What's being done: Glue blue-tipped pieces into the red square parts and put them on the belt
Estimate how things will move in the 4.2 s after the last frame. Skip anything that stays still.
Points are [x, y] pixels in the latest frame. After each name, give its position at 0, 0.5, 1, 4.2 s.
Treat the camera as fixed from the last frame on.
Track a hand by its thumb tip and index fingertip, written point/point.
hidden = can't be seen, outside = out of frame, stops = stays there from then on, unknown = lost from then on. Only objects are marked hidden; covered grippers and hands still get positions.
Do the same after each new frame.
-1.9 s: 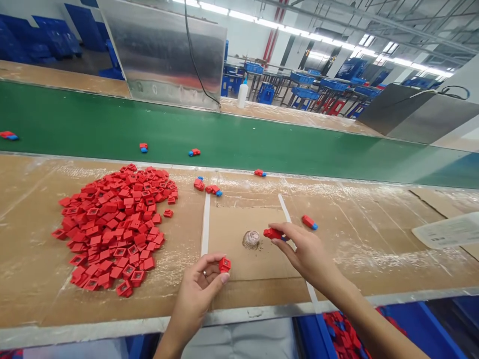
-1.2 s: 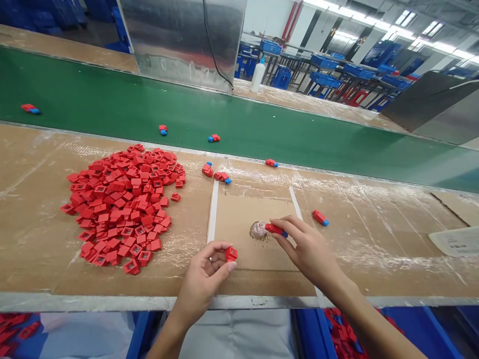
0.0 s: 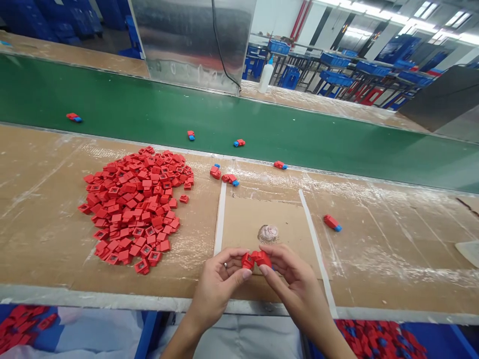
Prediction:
red piece with blue tip: [262, 259] [261, 264] [258, 269] hidden
red piece with blue tip: [191, 135] [191, 135] [191, 135] [268, 174]
left hand: [253, 271]/[251, 255] [252, 270]/[254, 255] [250, 274]/[256, 265] [211, 227]/[211, 230]
right hand: [264, 265]/[258, 251] [261, 270]/[256, 256] [259, 275]/[251, 268] [264, 178]/[263, 175]

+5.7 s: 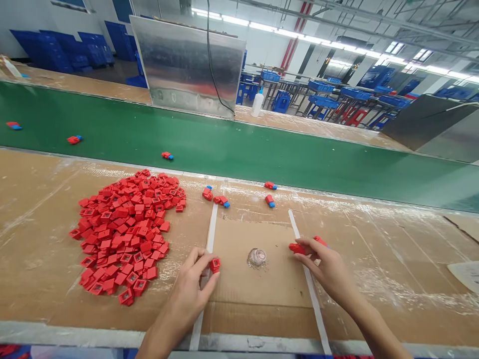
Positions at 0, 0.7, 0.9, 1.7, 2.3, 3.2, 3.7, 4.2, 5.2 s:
red square part: [215, 265] [203, 266] [203, 265] [242, 285] [242, 288] [244, 297] hidden hidden hidden
red piece with blue tip: [299, 248] [276, 258] [273, 259] [270, 263] [254, 287] [254, 297] hidden hidden hidden
red piece with blue tip: [269, 200] [269, 200] [269, 200] [269, 200] [269, 200] [269, 200] [269, 200] [269, 200] [275, 258]
left hand: [214, 269]/[223, 260] [196, 271]/[210, 252] [201, 271]/[211, 253] [246, 295]/[246, 275] [246, 298]/[247, 281] [251, 305]/[255, 292] [174, 212]/[176, 208] [182, 218]/[186, 211] [242, 294]/[239, 277]
right hand: [297, 250]/[295, 243] [278, 262]/[269, 253] [274, 262]/[268, 255] [275, 268]/[269, 254] [258, 296]/[253, 280] [258, 308]/[249, 306] [254, 240]/[252, 235] [292, 212]/[291, 204] [275, 260]/[269, 252]

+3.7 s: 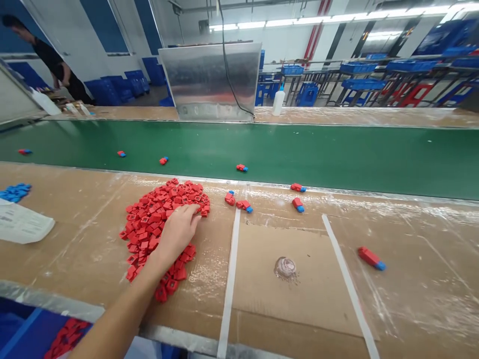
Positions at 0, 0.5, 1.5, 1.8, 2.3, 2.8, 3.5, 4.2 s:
red piece with blue tip: [298, 204] [298, 204] [305, 268] [302, 268] [303, 264] [279, 298] [276, 305] [281, 307]
red square part: hidden hidden [262, 292] [263, 294] [265, 294] [266, 300] [266, 303] [269, 305]
left hand: [199, 215]/[200, 211] [206, 221]/[210, 214] [268, 303]/[264, 285] [270, 305]/[266, 288] [271, 306]/[267, 287] [272, 311]/[271, 290] [272, 314]/[274, 293] [275, 316]/[278, 298]
right hand: [281, 245]/[279, 239] [325, 215]/[324, 206] [306, 270]/[298, 260] [303, 270]/[295, 264] [305, 267]/[295, 256] [286, 306]/[279, 289] [283, 311]/[277, 302] [287, 317]/[281, 305]

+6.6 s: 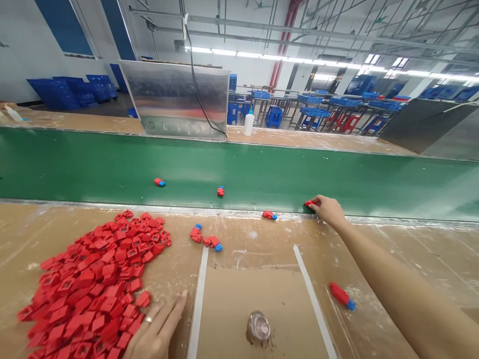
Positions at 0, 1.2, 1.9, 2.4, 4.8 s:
red piece with blue tip: [311, 203] outside outside outside hidden
left hand: [160, 325]/[186, 301] outside outside outside [164, 243]/[167, 240]
right hand: [310, 204]/[314, 204] outside/[280, 337] outside/[281, 335] outside [361, 247]/[357, 240]

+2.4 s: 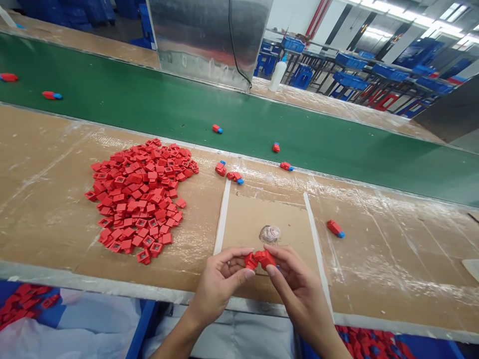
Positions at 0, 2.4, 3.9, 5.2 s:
red piece with blue tip: [276, 148] [276, 148] [329, 215] [302, 234]
red square part: hidden hidden [225, 236] [255, 260]
left hand: [255, 271]/[254, 252] [187, 167]/[188, 167] [230, 241]/[232, 229] [258, 268]/[257, 248]
right hand: [270, 266]/[263, 248] [359, 191]/[357, 187] [308, 220]/[298, 214] [291, 242]/[285, 230]

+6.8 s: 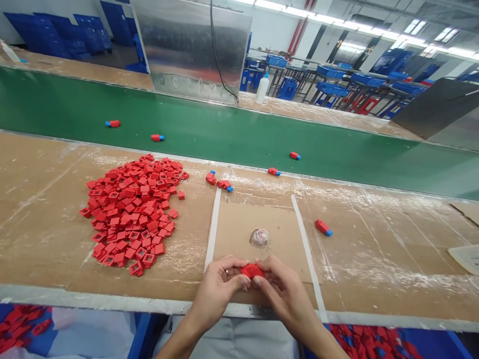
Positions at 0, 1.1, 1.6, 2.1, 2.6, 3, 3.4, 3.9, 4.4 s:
red piece with blue tip: [295, 156] [295, 156] [312, 154] [306, 224] [277, 236] [269, 235] [268, 235] [273, 231] [252, 261]
red square part: hidden hidden hidden hidden [231, 256] [241, 266] [239, 266] stops
left hand: [255, 275]/[258, 266] [177, 199]/[181, 197] unknown
right hand: [254, 274]/[250, 274] [326, 165]/[324, 163] [308, 154]/[310, 152] [310, 223]/[304, 218] [280, 238]/[271, 232] [273, 238]/[263, 234] [271, 237]/[263, 235] [274, 234]/[266, 226] [257, 268]/[253, 254]

